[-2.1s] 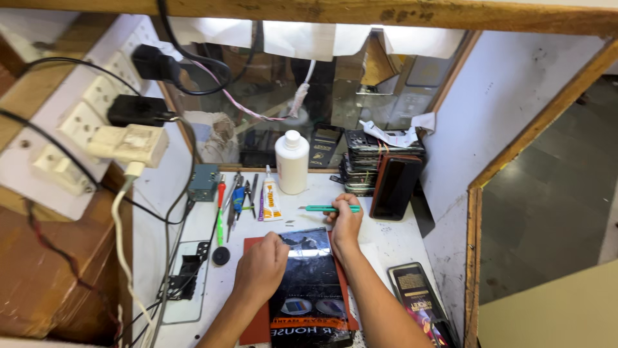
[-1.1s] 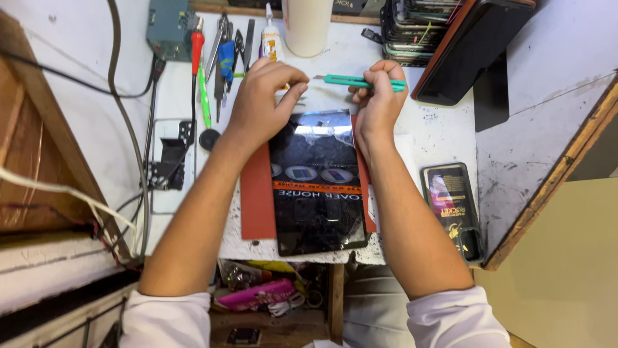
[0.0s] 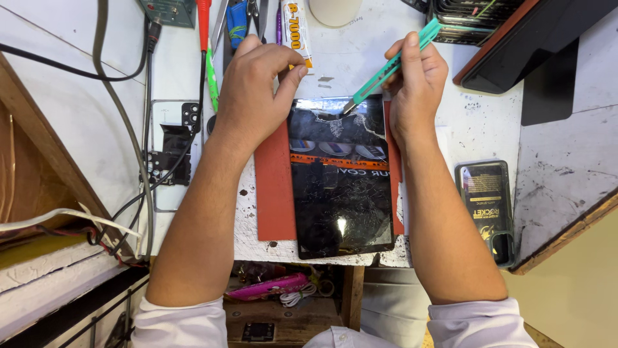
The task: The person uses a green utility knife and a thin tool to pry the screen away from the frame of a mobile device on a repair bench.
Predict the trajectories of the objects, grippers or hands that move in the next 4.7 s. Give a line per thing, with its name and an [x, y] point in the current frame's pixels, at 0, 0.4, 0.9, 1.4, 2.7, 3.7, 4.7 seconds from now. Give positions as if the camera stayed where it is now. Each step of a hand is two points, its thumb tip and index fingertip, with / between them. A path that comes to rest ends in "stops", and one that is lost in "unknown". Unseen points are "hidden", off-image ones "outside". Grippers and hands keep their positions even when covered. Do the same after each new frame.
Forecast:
green utility knife: [391, 67] [417, 62] [417, 64] [415, 55] [396, 55] stops
left hand: [303, 68]/[300, 66] [348, 123]/[351, 100] [350, 132]/[346, 111] [345, 136]/[352, 114] [347, 131]/[356, 118] [347, 132]/[356, 118] [357, 146]/[360, 113]
right hand: [415, 38]/[393, 62] [446, 35]/[417, 56] [445, 38]/[415, 58] [438, 39]/[415, 52] [424, 37]/[403, 47] [423, 40]/[402, 51] [423, 43]/[404, 53]

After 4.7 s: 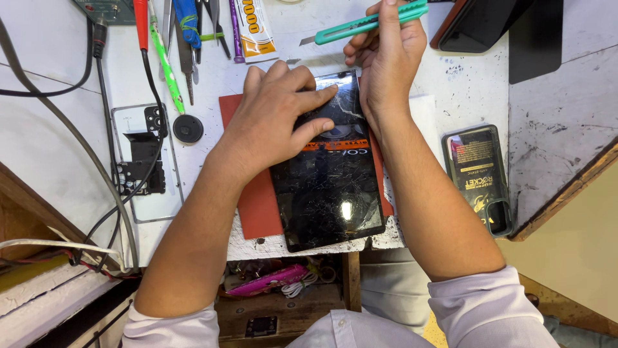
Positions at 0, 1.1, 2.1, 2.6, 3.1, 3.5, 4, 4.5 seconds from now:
green utility knife: [366, 24] [368, 25] [366, 24] [359, 20] [352, 19] [351, 17] [351, 19] [364, 21]
left hand: [332, 129]/[332, 92] [337, 139]/[335, 92] [337, 108]/[339, 83] [334, 111]/[336, 91] [322, 106]/[322, 91] [314, 102]/[315, 83] [318, 93]/[312, 86] [325, 82]/[317, 76]
right hand: [393, 4]/[374, 18] [394, 6]/[374, 17] [393, 6]/[373, 17] outside/[366, 11] outside/[355, 13] outside/[352, 12] outside/[359, 8] outside/[368, 12]

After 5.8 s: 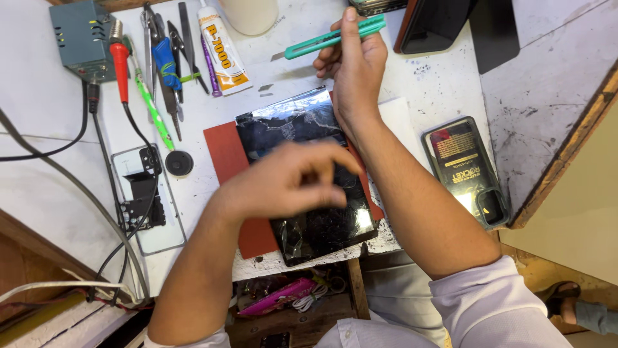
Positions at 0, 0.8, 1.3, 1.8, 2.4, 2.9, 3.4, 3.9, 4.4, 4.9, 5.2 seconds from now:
green utility knife: [330, 40] [309, 62] [308, 63] [308, 63] [310, 61] [304, 56] [304, 58] [303, 58] [301, 59] stops
left hand: [332, 193]/[339, 175] [351, 213]/[359, 210] [348, 210]/[364, 212] [354, 189]/[349, 184] [182, 73]/[198, 110] [194, 62]/[205, 104] [202, 64]/[214, 110] [205, 64]/[215, 110] [257, 98]/[245, 111] [259, 104]/[247, 111] [260, 106]/[248, 111]
right hand: [354, 14]/[334, 30] [340, 31]/[329, 48] [335, 35]/[321, 55] [336, 33]/[322, 53] [317, 25]/outside [302, 33]/[330, 2] [302, 33]/[326, 5] [301, 33]/[321, 6] [295, 38]/[313, 9] stops

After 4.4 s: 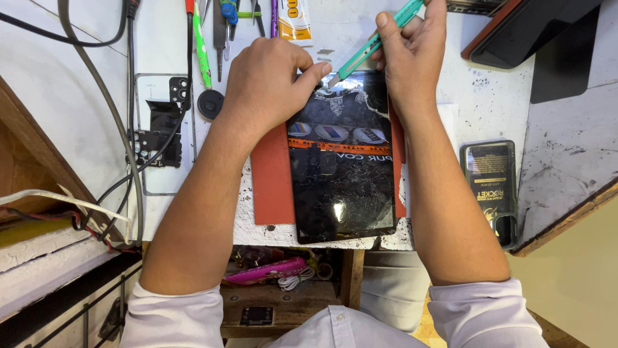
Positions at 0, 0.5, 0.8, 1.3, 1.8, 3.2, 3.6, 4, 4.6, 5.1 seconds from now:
green utility knife: [377, 41] [375, 44] [375, 45] [376, 45] [378, 45] [373, 20] [380, 21] [345, 24] [371, 41] [369, 47]
left hand: [328, 68]/[307, 78] [327, 75]/[309, 79] [326, 77]/[310, 79] [325, 79]/[307, 80] [310, 87]/[310, 83] [295, 140]/[303, 109] unknown
right hand: [381, 17]/outside [378, 18]/outside [378, 19]/outside [383, 19]/outside [387, 15]/outside [392, 14]/outside [392, 17]/outside [357, 18]/outside [384, 27]/outside [383, 30]/outside

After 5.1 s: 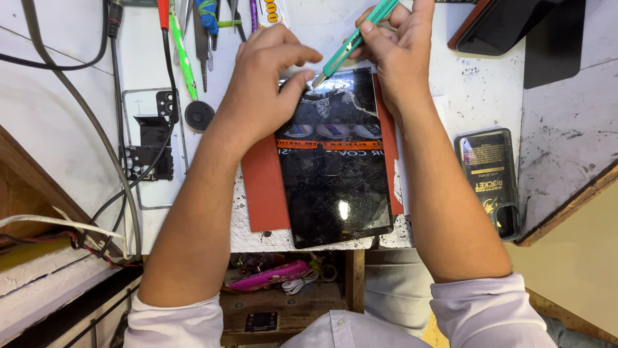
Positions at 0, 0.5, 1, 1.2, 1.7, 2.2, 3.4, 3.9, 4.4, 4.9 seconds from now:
left hand: [314, 73]/[318, 57] [308, 100]/[318, 74] [310, 102]/[320, 75] [310, 102]/[320, 75] [309, 103]/[320, 73] [310, 103]/[319, 77] [308, 102]/[316, 78] [308, 104]/[317, 78] [297, 110]/[307, 86] [292, 104]/[299, 85]
right hand: [365, 23]/outside [367, 21]/outside [369, 20]/outside [369, 21]/outside [368, 23]/[389, 2] [364, 26]/outside [357, 25]/outside [364, 17]/outside [346, 36]/outside [355, 36]/outside

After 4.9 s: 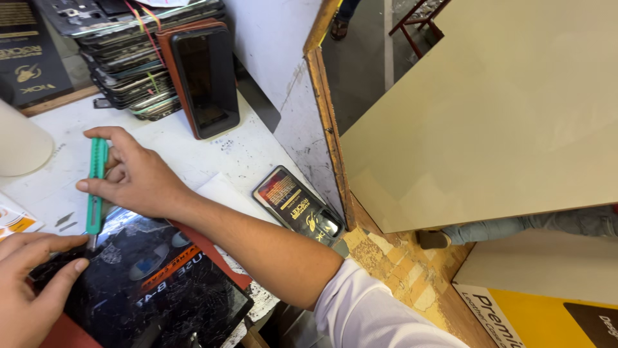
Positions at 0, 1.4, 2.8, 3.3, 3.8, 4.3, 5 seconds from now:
green utility knife: [96, 191] [100, 177] [110, 195] [109, 198] stops
left hand: [85, 263]/[79, 243] [79, 258]/[92, 234] [84, 258]/[91, 233] [85, 260]/[85, 231] [83, 258]/[87, 230] [85, 257]/[89, 230] [85, 256]/[92, 233]
right hand: [79, 187]/[89, 133] [91, 171]/[85, 141] [101, 169]/[104, 169] [101, 170]/[104, 172] [104, 169]/[106, 173] stops

